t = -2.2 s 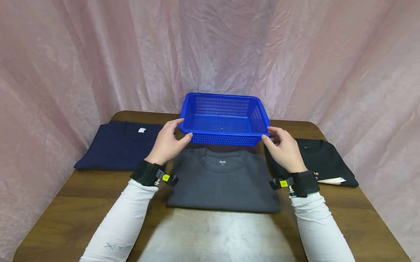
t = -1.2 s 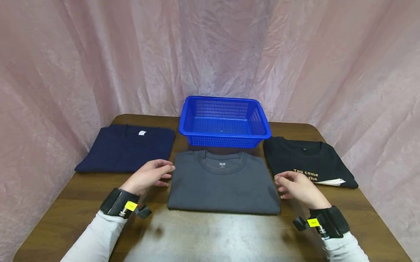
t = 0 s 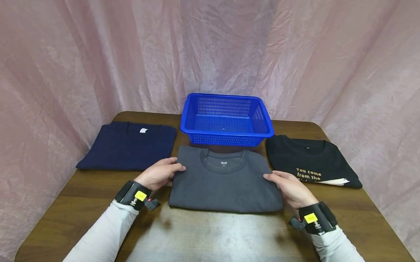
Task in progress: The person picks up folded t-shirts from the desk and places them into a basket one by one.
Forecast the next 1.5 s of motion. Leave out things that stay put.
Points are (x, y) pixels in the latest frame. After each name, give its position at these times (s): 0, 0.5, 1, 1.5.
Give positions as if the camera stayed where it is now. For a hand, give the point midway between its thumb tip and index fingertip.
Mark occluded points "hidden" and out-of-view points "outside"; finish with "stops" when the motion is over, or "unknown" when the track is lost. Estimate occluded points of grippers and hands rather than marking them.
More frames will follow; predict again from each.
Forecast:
folded gray t-shirt: (226, 180) (226, 181) (229, 173) (232, 159)
left hand: (184, 165) (181, 169) (178, 160) (180, 144)
right hand: (261, 177) (266, 174) (275, 166) (280, 152)

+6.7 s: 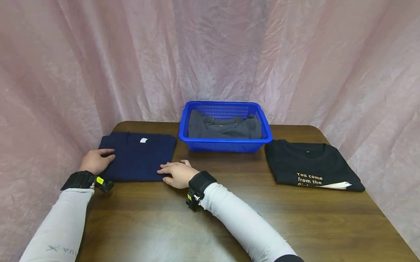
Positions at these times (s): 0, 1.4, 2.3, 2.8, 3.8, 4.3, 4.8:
folded navy t-shirt: (136, 157) (140, 179) (142, 188) (142, 189) (138, 187) (133, 179) (146, 166)
left hand: (111, 154) (118, 175) (115, 181) (101, 176) (109, 173) unknown
right hand: (159, 175) (169, 203) (173, 207) (182, 185) (171, 183) (173, 173) (187, 158)

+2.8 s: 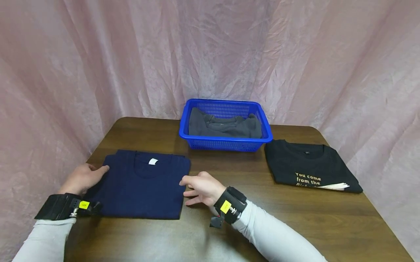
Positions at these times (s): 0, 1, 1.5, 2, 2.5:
folded navy t-shirt: (142, 185) (138, 183) (133, 174) (146, 161) (179, 151)
left hand: (100, 171) (109, 168) unknown
right hand: (182, 182) (170, 180) (173, 169) (188, 156) (218, 147)

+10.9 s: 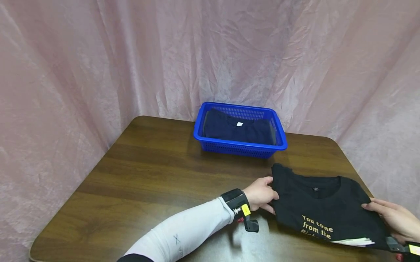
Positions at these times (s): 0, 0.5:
folded black printed t-shirt: (325, 209) (331, 195)
left hand: (277, 188) (280, 175)

